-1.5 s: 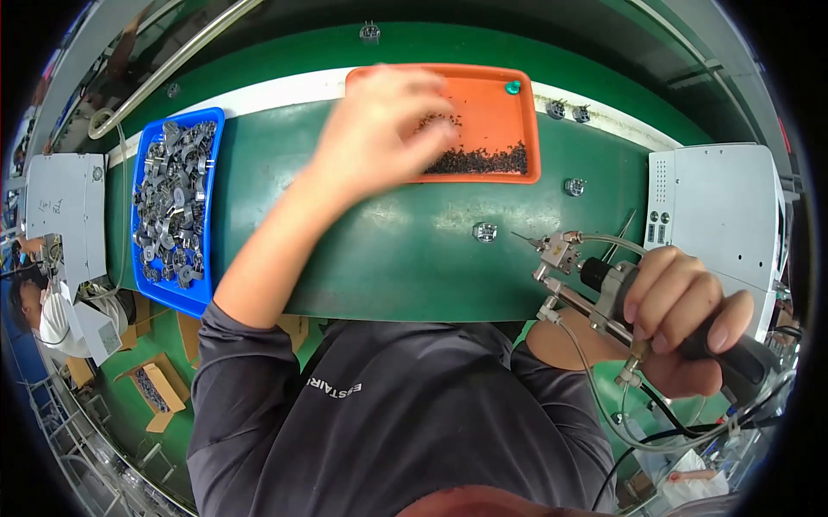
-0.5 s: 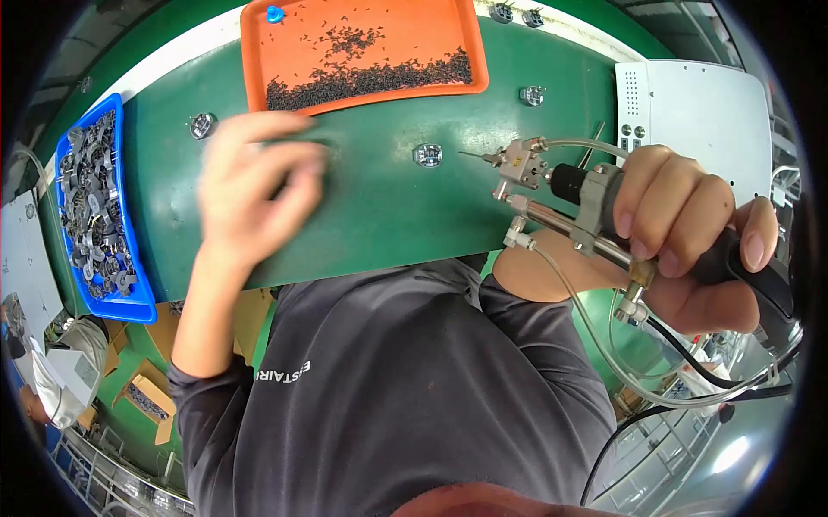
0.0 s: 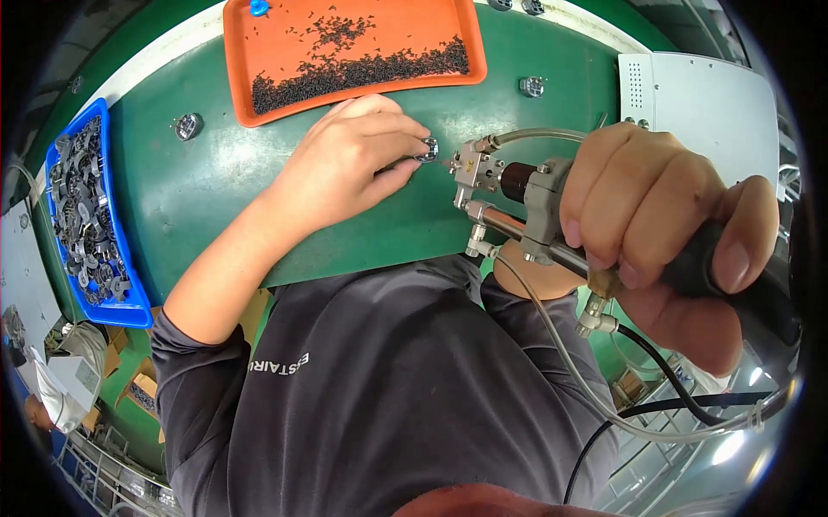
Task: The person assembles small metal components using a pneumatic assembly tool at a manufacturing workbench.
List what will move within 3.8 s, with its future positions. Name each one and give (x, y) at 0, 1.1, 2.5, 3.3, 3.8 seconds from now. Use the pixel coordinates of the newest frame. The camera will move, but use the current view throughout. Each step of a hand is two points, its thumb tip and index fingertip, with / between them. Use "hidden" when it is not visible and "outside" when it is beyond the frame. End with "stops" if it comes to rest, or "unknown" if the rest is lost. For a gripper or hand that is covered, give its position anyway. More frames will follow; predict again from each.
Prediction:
pneumatic screwdriver: hidden (536, 208) (610, 217) (574, 192) (539, 177)
small round metal component: (427, 150) hidden (77, 223) hidden hidden
small round metal component: (188, 125) (188, 125) (188, 125) (417, 144) (417, 144)

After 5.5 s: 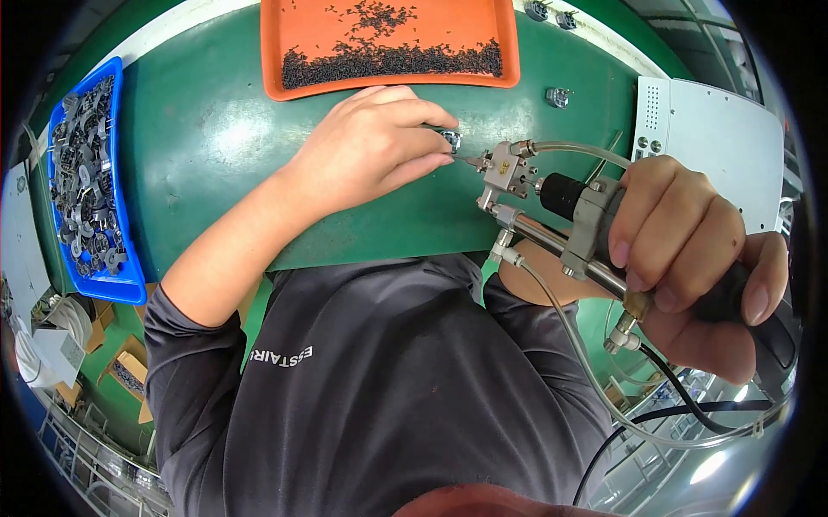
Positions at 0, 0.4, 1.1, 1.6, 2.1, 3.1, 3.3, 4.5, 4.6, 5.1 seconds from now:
pneumatic screwdriver: (605, 222) (602, 226) (594, 209) (570, 194) (585, 260) (666, 225) (657, 215) (602, 181) (604, 184) (640, 215)
small round metal component: hidden hidden hidden hidden hidden outside outside (458, 143) stops
left hand: (437, 161)/(435, 148) (437, 162)/(434, 145) (427, 157)/(436, 141) (427, 155)/(436, 138) (435, 166)/(441, 150) outside outside (442, 162)/(445, 151) stops
right hand: (717, 411)/(750, 335) (734, 391)/(760, 329) (705, 430)/(735, 366) (694, 393)/(718, 295) (665, 392)/(709, 304) (748, 361)/(778, 303) (747, 353)/(775, 293) (722, 247)/(720, 192) (714, 198)/(715, 154) (763, 336)/(774, 276)

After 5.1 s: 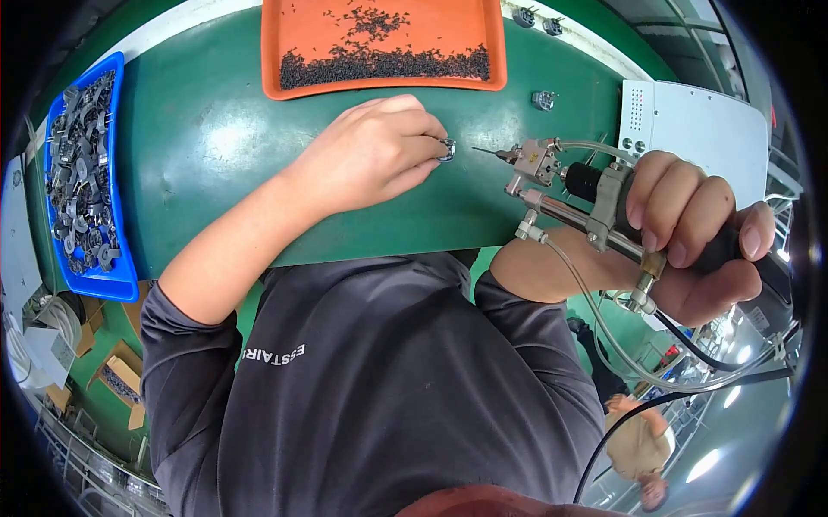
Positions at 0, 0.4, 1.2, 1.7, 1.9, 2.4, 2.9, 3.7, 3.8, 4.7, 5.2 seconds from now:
pneumatic screwdriver: (621, 202) (572, 202) (617, 242) (662, 225) (658, 228) (658, 216) (598, 189) (575, 173) (573, 168) (614, 199) (586, 210)
small round metal component: (446, 149) (445, 150) (440, 140) (49, 234) hidden hidden hidden hidden hidden hidden hidden
small round metal component: (524, 17) (524, 17) (524, 17) (524, 17) (524, 17) (537, 23) (433, 141) (435, 143) (434, 142) (442, 141) (430, 142)
left hand: (427, 163)/(437, 149) (425, 162)/(435, 148) (407, 156)/(409, 145) (53, 200)/(53, 209) (157, 37)/(154, 26) (518, 26)/(518, 15) (417, 155)/(421, 144) (419, 156)/(425, 144) (420, 155)/(426, 143) (422, 155)/(433, 141) (438, 175)/(448, 157)
right hand: (751, 310)/(756, 248) (707, 349)/(716, 266) (696, 349)/(719, 280) (716, 351)/(744, 297) (714, 353)/(742, 299) (727, 343)/(753, 282) (713, 339)/(735, 262) (713, 320)/(720, 242) (717, 314)/(718, 239) (744, 315)/(751, 252) (710, 369)/(733, 295)

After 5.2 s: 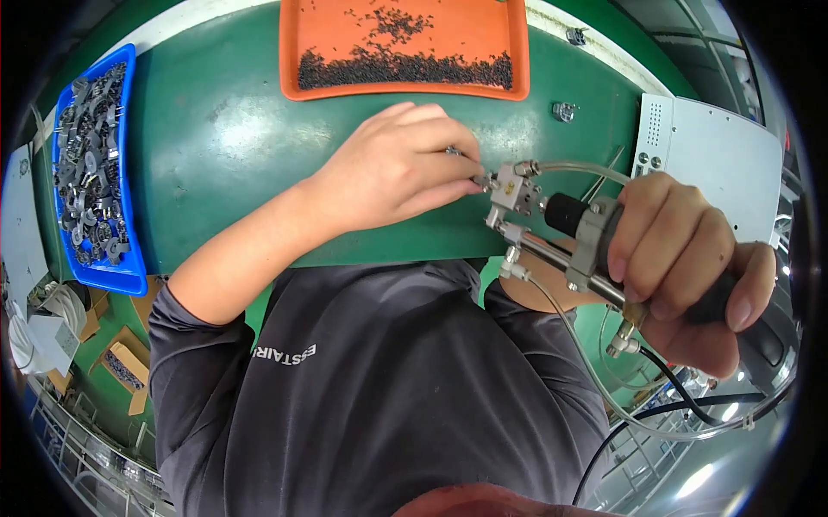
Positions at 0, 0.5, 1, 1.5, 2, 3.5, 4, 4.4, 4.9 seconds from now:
pneumatic screwdriver: (605, 239) (643, 229) (648, 237) (629, 226) (590, 217) (597, 240) (594, 238) (593, 235) (590, 224)
left hand: (459, 187)/(470, 170) (442, 162)/(459, 137) (443, 169)/(456, 154) (444, 168)/(454, 151) (445, 169)/(452, 152) (443, 172)/(450, 157) (441, 171)/(446, 159) (440, 171)/(442, 157) (438, 165)/(451, 148)
right hand: (706, 398)/(734, 332) (733, 360)/(743, 297) (741, 364)/(758, 306) (732, 362)/(750, 298) (701, 380)/(726, 303) (695, 411)/(731, 339) (667, 437)/(710, 353) (693, 419)/(733, 350) (677, 423)/(710, 333)

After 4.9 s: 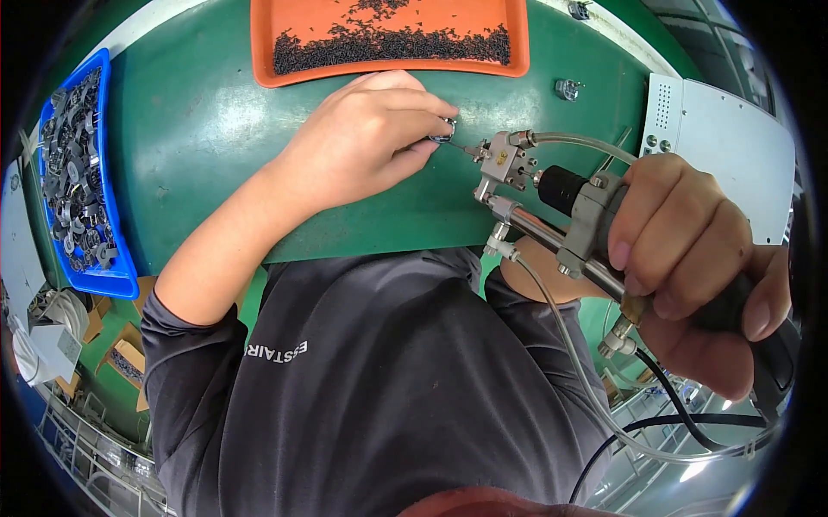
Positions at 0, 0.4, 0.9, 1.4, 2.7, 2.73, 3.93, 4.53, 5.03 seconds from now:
pneumatic screwdriver: (602, 220) (594, 208) (589, 215) (591, 223) (755, 332) (750, 320) (735, 344) (730, 273) (715, 266)
small round metal component: (578, 10) (578, 10) (578, 10) (578, 10) (578, 10) outside hidden (343, 131) (343, 131)
small round metal component: (568, 89) (568, 89) (568, 89) (568, 89) (568, 89) (568, 89) (497, 150) (375, 142) (375, 142)
left hand: (426, 145)/(439, 125) (425, 142)/(437, 122) (428, 143)/(440, 126) (429, 146)/(449, 124) (563, 26)/(582, 8) (561, 18)/(577, 2) (473, 153)/(491, 125) outside outside
right hand: (683, 454)/(736, 373) (681, 456)/(739, 367) (693, 421)/(751, 347) (708, 365)/(747, 256) (755, 334)/(768, 295) (745, 317)/(762, 288) (734, 335)/(749, 298) (781, 326)/(792, 300) (762, 346)/(776, 312)

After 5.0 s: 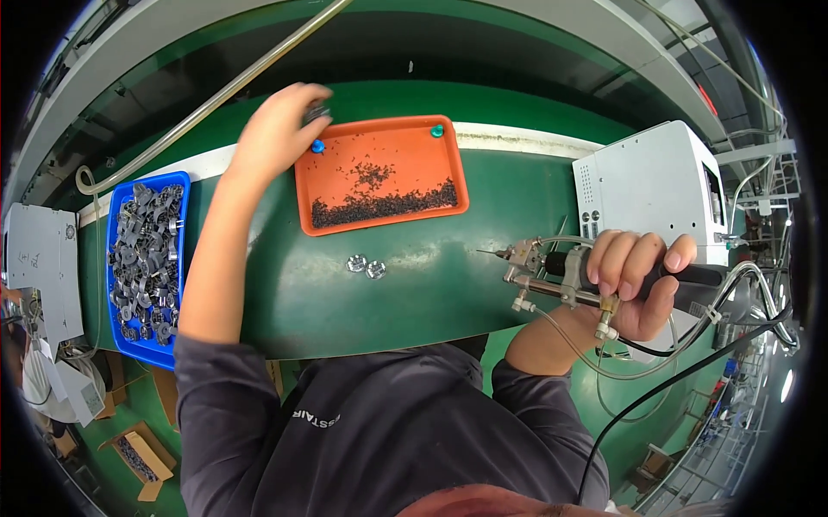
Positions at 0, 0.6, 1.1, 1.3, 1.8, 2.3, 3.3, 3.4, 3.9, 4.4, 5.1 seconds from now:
pneumatic screwdriver: (595, 269) (561, 252) (571, 252) (576, 269) (573, 279) (538, 265) (511, 269) (508, 268) (488, 258) stops
small round metal component: (375, 269) (375, 269) (375, 269) (375, 269) (375, 269) (387, 267) (409, 263) (416, 261) stops
small round metal component: (314, 114) hidden hidden hidden (258, 222) stops
small pale blue piece: (410, 66) (410, 66) (430, 87) (349, 142) hidden hidden hidden hidden hidden hidden hidden
left hand: (325, 120)/(324, 97) (415, 90)/(413, 65) (425, 94)/(430, 86) (343, 146)/(355, 121) (90, 41)/(92, 30) (373, 277)/(386, 261) (397, 277)/(405, 257) (403, 278)/(405, 260) (406, 273)/(411, 260) stops
right hand: (679, 291)/(676, 260) (649, 292)/(650, 251) (639, 288)/(645, 249) (638, 285)/(641, 251) (639, 294)/(642, 260) (655, 278)/(647, 237) (631, 316)/(606, 264) (626, 313)/(600, 260) (606, 304)/(572, 249) (606, 305)/(572, 254) (595, 299)/(562, 254)

